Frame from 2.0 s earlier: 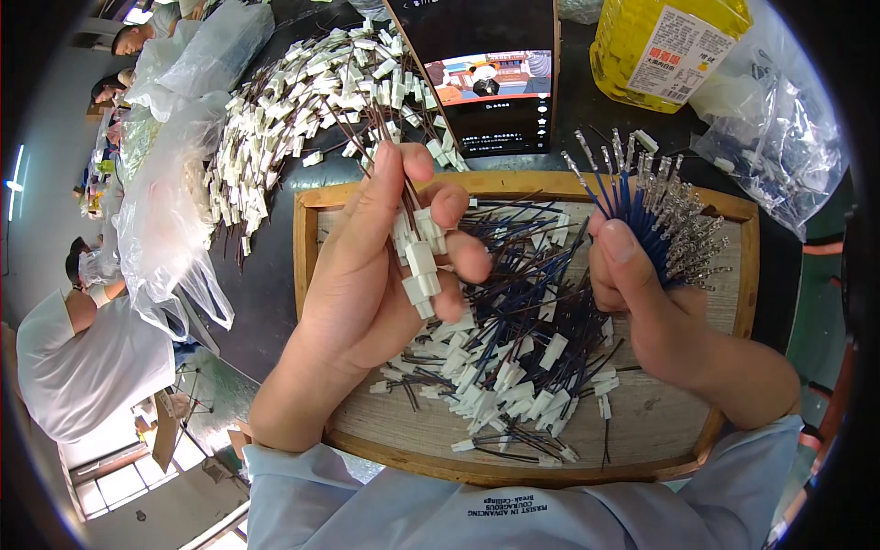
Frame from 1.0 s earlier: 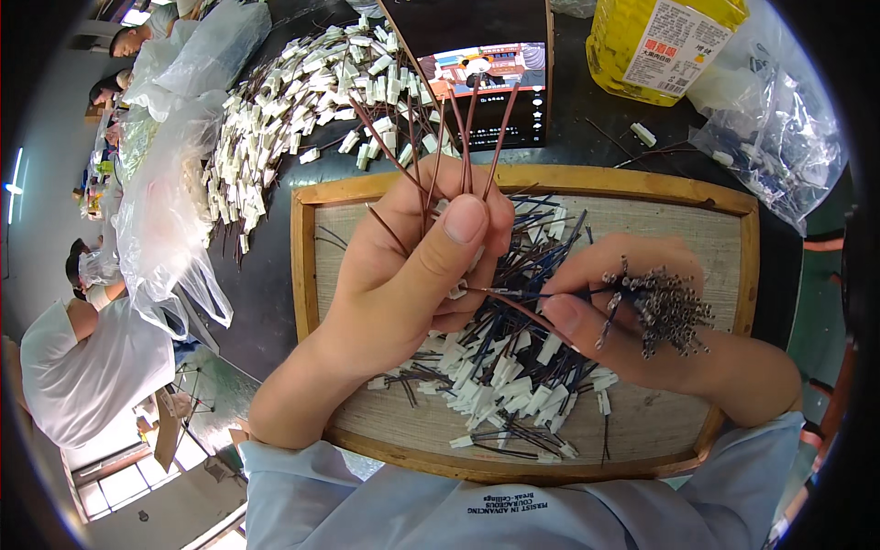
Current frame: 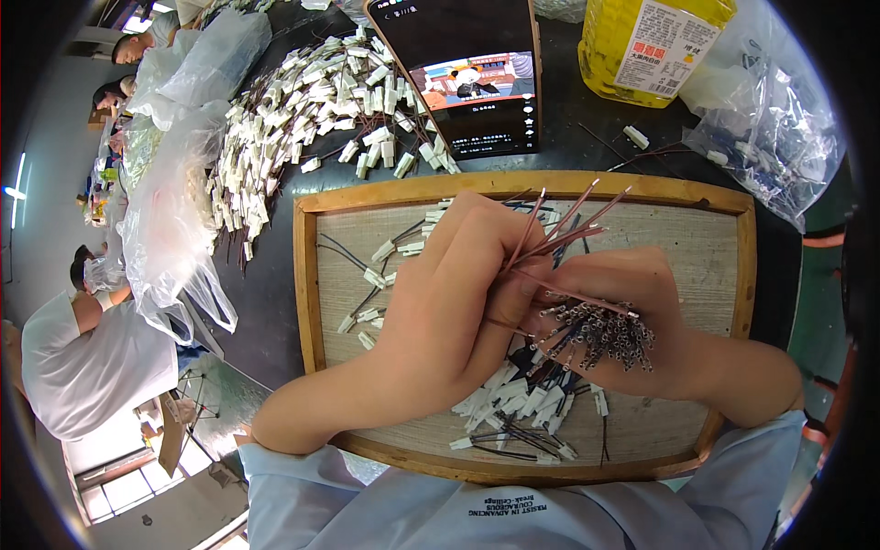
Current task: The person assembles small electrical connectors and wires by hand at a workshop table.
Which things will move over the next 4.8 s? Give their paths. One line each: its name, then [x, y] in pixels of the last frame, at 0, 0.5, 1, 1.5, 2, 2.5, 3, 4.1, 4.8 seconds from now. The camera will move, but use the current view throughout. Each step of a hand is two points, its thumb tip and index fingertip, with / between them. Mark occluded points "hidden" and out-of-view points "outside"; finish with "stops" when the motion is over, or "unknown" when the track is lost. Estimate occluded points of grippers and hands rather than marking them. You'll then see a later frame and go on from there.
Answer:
bundle of blue wires with metal terminals: [601, 331] [607, 306] [636, 309] [665, 284] [650, 315] [642, 328] [637, 269] [618, 324] [632, 258]
bunch of white connectors with brown wires: [539, 250] [437, 222] [404, 193] [385, 204] [447, 223] [452, 245] [451, 249] [466, 263] [396, 210]
left hand: [533, 274]/[535, 255] [473, 229]/[473, 211] [438, 195]/[440, 189] [355, 148]/[399, 177] [460, 189]/[463, 247] [498, 246]/[474, 253] [497, 253]/[477, 244] [510, 268]/[485, 253] [376, 157]/[426, 172]
right hand: [547, 357]/[548, 304] [548, 313]/[553, 286] [549, 293]/[549, 271] [544, 319]/[549, 286] [559, 328]/[565, 290] [548, 341]/[557, 302] [544, 303]/[545, 286] [549, 333]/[539, 294] [559, 277]/[564, 260]

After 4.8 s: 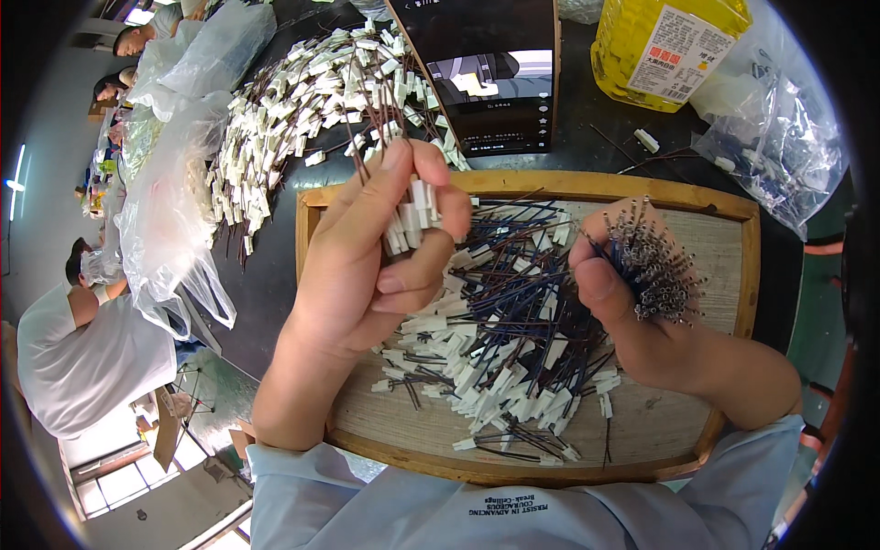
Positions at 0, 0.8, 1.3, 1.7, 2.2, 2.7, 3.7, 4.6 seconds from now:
bundle of blue wires with metal terminals: [646, 263] [635, 334] [613, 360] [643, 328] [659, 266] [676, 245] [672, 310] [670, 301]
bunch of white connectors with brown wires: [410, 206] [490, 255] [516, 282] [478, 257] [378, 213] [407, 205] [482, 241] [452, 227]
left hand: [390, 151]/[441, 169] [518, 273]/[522, 267] [557, 327]/[532, 298] [506, 289]/[497, 276] [382, 154]/[394, 208] [368, 149]/[420, 157] [488, 213]/[503, 255] [481, 239]/[474, 247]
right hand: [575, 280]/[579, 262] [570, 349]/[553, 296] [564, 378]/[546, 334] [565, 347]/[564, 304] [549, 327]/[557, 306] [612, 236]/[581, 239] [570, 319]/[576, 284] [574, 303]/[580, 279]

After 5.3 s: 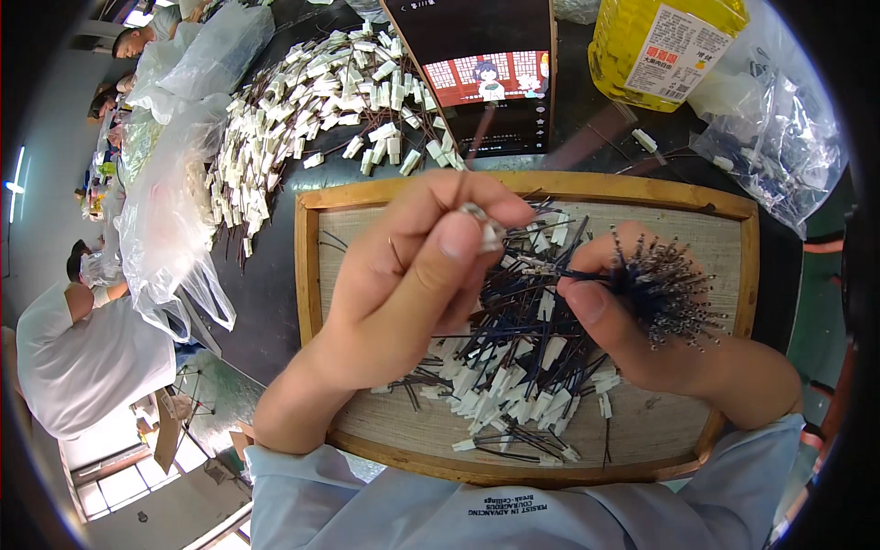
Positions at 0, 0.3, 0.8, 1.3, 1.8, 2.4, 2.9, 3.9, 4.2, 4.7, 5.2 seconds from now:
bundle of blue wires with metal terminals: [659, 287] [667, 294] [677, 317] [679, 253] [649, 298] [677, 322] [685, 300] [667, 334] [680, 330] [702, 314] [695, 249]
bunch of white connectors with brown wires: [476, 227] [498, 250] [508, 263] [478, 242] [421, 193] [550, 290] [392, 174] [546, 297] [556, 291] [538, 270] [450, 210]
left hand: [457, 214]/[504, 204] [485, 237]/[517, 214] [496, 257]/[515, 233] [468, 245]/[484, 218] [433, 198]/[465, 184] [535, 286]/[569, 242] [391, 199]/[451, 197] [523, 306]/[536, 296] [527, 301]/[537, 280] [513, 271]/[523, 251] [420, 202]/[480, 197]
right hand: [569, 289]/[575, 269] [578, 295]/[577, 284] [571, 323]/[565, 286] [571, 291]/[573, 271] [568, 293]/[577, 268] [573, 314]/[578, 293] [580, 290]/[598, 273] [579, 330]/[565, 288] [576, 332]/[567, 278] [594, 281]/[595, 260] [632, 248]/[629, 209]

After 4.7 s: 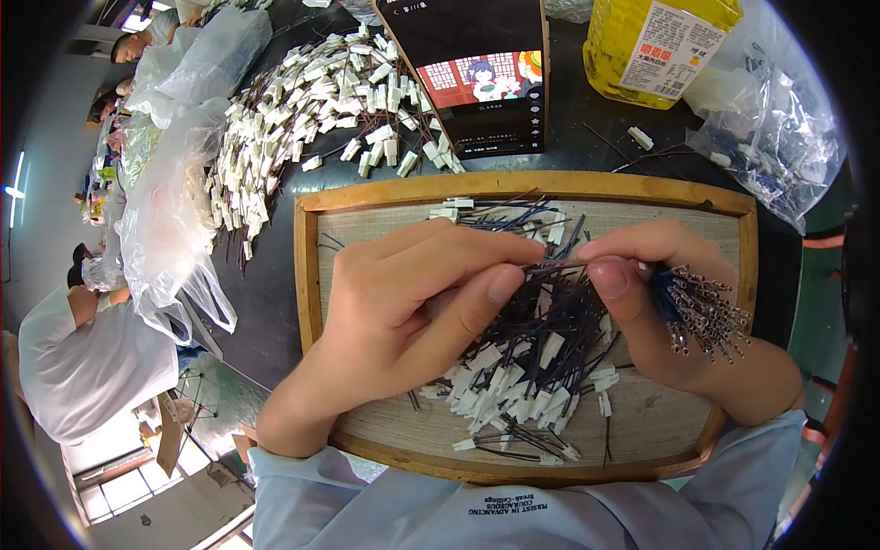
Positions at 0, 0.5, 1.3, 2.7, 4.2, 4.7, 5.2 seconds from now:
bundle of blue wires with metal terminals: [698, 309] [690, 244] [668, 325] [655, 328] [663, 315] [699, 208] [692, 239]
bunch of white connectors with brown wires: [533, 268] [445, 210] [500, 274] [523, 294] [549, 288] [452, 333] hidden
left hand: [508, 270]/[519, 250] [414, 203]/[475, 197] [475, 255]/[486, 246] [533, 315]/[524, 267] [524, 317]/[543, 275] [446, 334]/[460, 275] [393, 127]/[363, 119]
right hand: [589, 279]/[590, 257] [627, 245]/[624, 206] [578, 352]/[576, 282] [558, 355]/[563, 318] [571, 297]/[569, 279] [641, 189]/[643, 266] [630, 211]/[639, 294]

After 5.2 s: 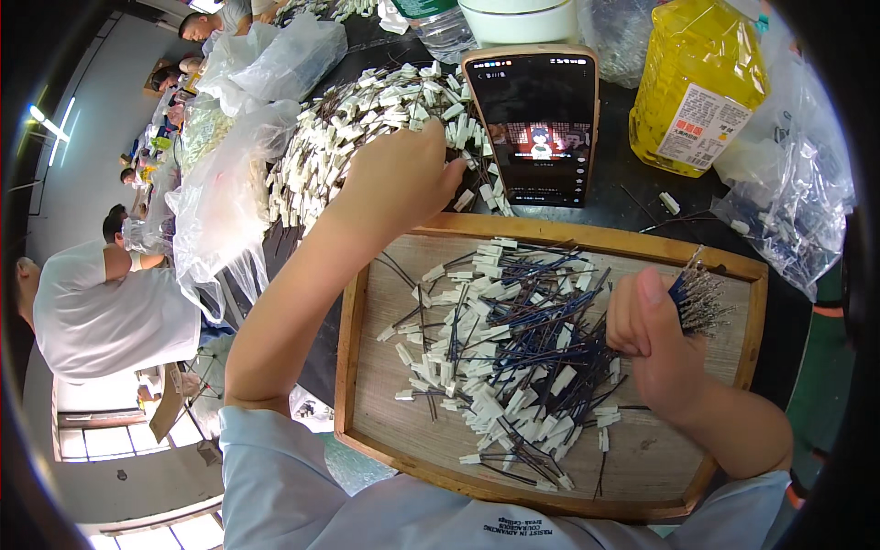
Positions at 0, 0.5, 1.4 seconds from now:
left hand: [454, 165]/[429, 152] [427, 182]/[412, 171] [362, 172]/[359, 165]
right hand: [644, 269]/[644, 340] [619, 282]/[622, 338] [617, 283]/[627, 343]

